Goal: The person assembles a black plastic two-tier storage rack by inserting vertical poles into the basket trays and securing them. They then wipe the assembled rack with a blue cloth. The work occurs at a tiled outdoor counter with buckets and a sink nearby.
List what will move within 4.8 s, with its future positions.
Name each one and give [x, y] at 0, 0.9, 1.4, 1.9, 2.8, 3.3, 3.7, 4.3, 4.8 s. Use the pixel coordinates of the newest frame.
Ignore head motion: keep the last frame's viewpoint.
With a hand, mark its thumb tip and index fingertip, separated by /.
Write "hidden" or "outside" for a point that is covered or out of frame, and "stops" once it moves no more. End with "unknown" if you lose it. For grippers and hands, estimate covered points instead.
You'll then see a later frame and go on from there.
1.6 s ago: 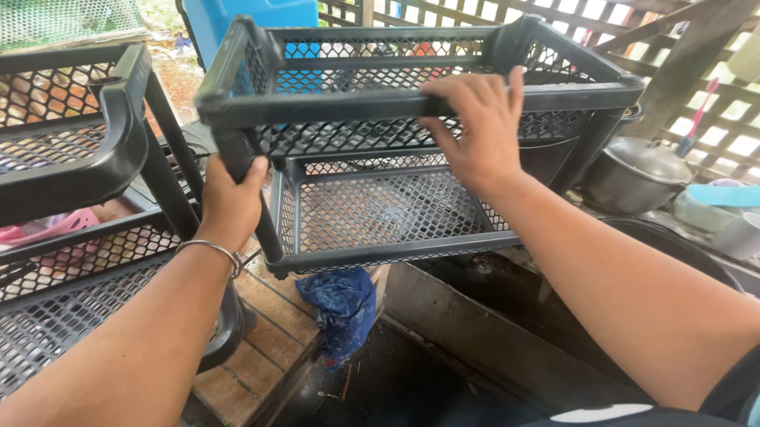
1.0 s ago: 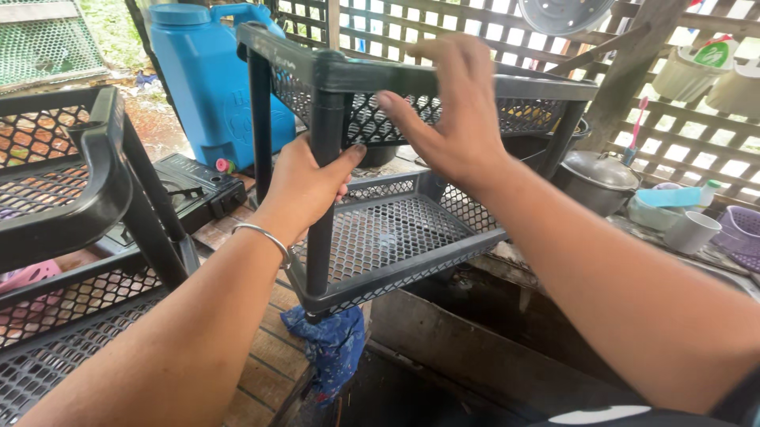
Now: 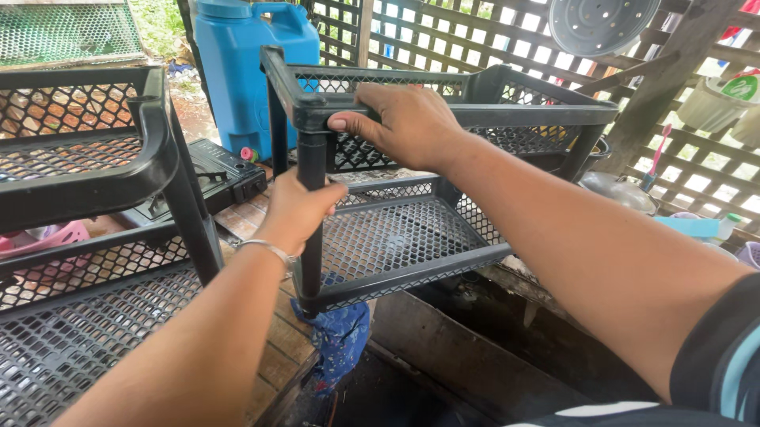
left hand: [347, 188]/[338, 189] [312, 227]/[306, 240] [303, 221]/[300, 234] [309, 224]/[307, 237] [318, 227]/[312, 238] [325, 223]/[309, 228] [307, 204]/[307, 219] [302, 199]/[299, 214] [297, 221]/[283, 228]
right hand: [334, 127]/[374, 120] [299, 173]/[336, 152] [299, 171]/[338, 161] [267, 148]/[269, 137] [294, 172]/[293, 140] [327, 171]/[369, 153] [324, 170]/[368, 150] [314, 169]/[350, 140] [510, 130]/[559, 141]

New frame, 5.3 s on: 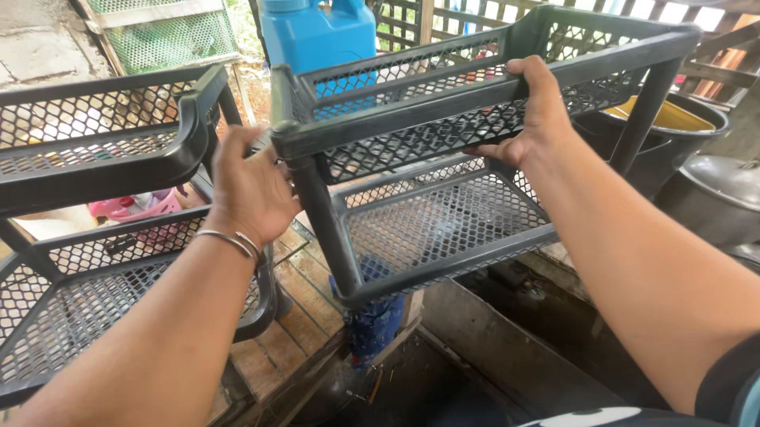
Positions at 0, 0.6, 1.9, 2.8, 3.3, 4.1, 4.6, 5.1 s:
black plastic two-tier rack with white lettering: [451, 142] [424, 140] [425, 142] [420, 138] [432, 138] [415, 138] [416, 138] [423, 136]
left hand: [258, 122]/[297, 131] [353, 81]/[359, 89] [500, 116]/[521, 57] [496, 101]/[501, 59] [493, 100]/[505, 66] [449, 192]/[476, 130] [330, 240]/[309, 218] [278, 124]/[314, 129]
right hand: [512, 59]/[497, 68] [554, 12]/[524, 40] [527, 109]/[539, 113] [509, 141]/[513, 145] [506, 153]/[517, 153] [513, 157]/[524, 163] [515, 162]/[525, 165] [526, 169]/[535, 168]

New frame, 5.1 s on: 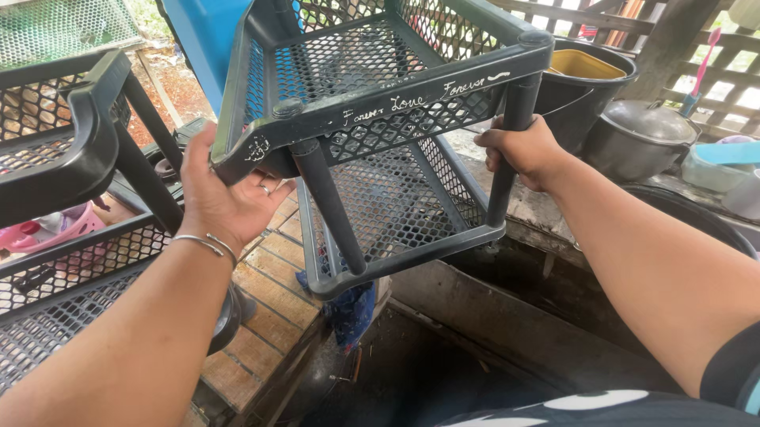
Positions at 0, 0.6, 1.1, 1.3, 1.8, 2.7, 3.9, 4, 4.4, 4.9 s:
black plastic two-tier rack with white lettering: [374, 119] [398, 113] [405, 121] [402, 111] [405, 119] [393, 116] [381, 122] stops
left hand: [210, 125]/[254, 126] [263, 66]/[277, 72] [277, 45]/[286, 50] outside [380, 10]/[374, 21] [354, 47]/[340, 59] [374, 68]/[349, 69] [369, 76]/[350, 77] [373, 73]/[351, 58] [373, 62]/[357, 65]
right hand: [479, 139]/[488, 137] [524, 67]/[572, 41] [361, 153]/[375, 134] [362, 153]/[374, 136] [360, 158]/[386, 179] [357, 191]/[378, 204] [361, 191]/[370, 187] [359, 186]/[374, 182] [369, 183]/[382, 172] [376, 190]/[386, 200]

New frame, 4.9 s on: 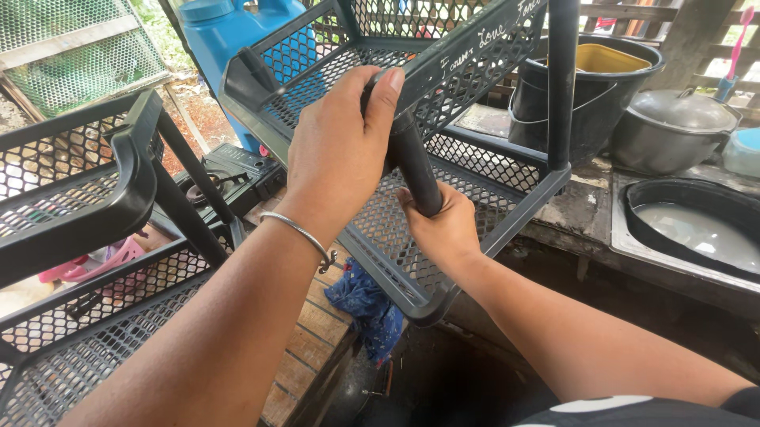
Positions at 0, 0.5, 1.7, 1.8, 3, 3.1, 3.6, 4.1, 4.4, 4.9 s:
black plastic two-tier rack with white lettering: [406, 128] [401, 126] [405, 129] [405, 128] [412, 128] [412, 128] [409, 124] [394, 116] [389, 116] [380, 120]
left hand: [400, 75]/[381, 78] [404, 80]/[384, 78] [414, 87]/[383, 72] [417, 103]/[379, 76] [408, 88]/[372, 66] [408, 90]/[371, 68] [387, 81]/[360, 43] [399, 235]/[407, 206] [401, 169]/[376, 174] [373, 146]/[380, 164]
right hand: [401, 196]/[411, 206] [405, 202]/[414, 213] [404, 221]/[422, 227] [403, 220]/[424, 226] [405, 221]/[427, 227] [404, 222]/[426, 226] [402, 218]/[418, 222] [382, 197]/[390, 201] [370, 196]/[381, 200] [412, 237]/[412, 204]

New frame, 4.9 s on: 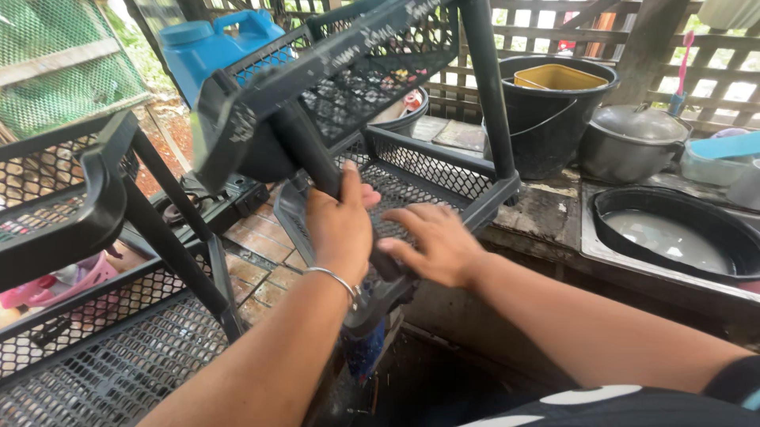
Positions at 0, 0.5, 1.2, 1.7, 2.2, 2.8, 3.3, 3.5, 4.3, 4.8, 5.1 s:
black plastic two-tier rack with white lettering: [356, 136] [358, 132] [346, 132] [331, 137] [325, 163] [344, 161] [339, 161] [340, 162] [340, 154] [348, 151] [353, 151]
left hand: [349, 160]/[358, 178] [335, 158]/[340, 174] [316, 170]/[319, 183] [351, 174]/[238, 172] [404, 143]/[383, 61] [432, 80]/[411, 50] [424, 72]/[402, 59] [421, 70]/[398, 58] [418, 111]/[410, 75] [438, 132]/[424, 111] [444, 133]/[440, 124]
right hand: [391, 248]/[391, 217] [543, 208]/[545, 208] [487, 179]/[488, 180] [469, 179]/[485, 191] [430, 117]/[447, 120] [429, 131]/[447, 152] [433, 149]/[446, 159] [431, 152]/[447, 158] [432, 176]/[446, 177] [439, 192]/[452, 194] [445, 199]/[458, 198]

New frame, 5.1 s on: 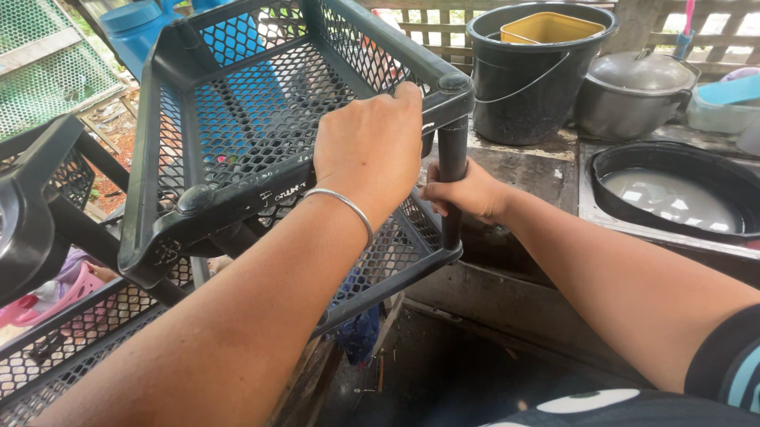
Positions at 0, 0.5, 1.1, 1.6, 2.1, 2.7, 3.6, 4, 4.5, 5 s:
black plastic two-tier rack with white lettering: [303, 154] [304, 152] [299, 154] [295, 157] [291, 163] [284, 166] [280, 164] [279, 165] [272, 163] [272, 166]
left hand: [402, 126]/[398, 116] [406, 133]/[398, 115] [409, 132]/[395, 109] [401, 130]/[384, 103] [395, 131]/[377, 104] [376, 137]/[371, 105] [379, 129]/[379, 113] [387, 142]/[377, 119] [380, 136]/[368, 116] [379, 137]/[364, 115]
right hand: [419, 195]/[434, 193] [422, 172]/[433, 173] [436, 130]/[449, 111] [472, 170]/[507, 107] [414, 173]/[423, 166] [402, 180]/[417, 185] [411, 195]/[421, 188] [512, 48]/outside [501, 91]/[509, 80] [489, 48]/[485, 50]

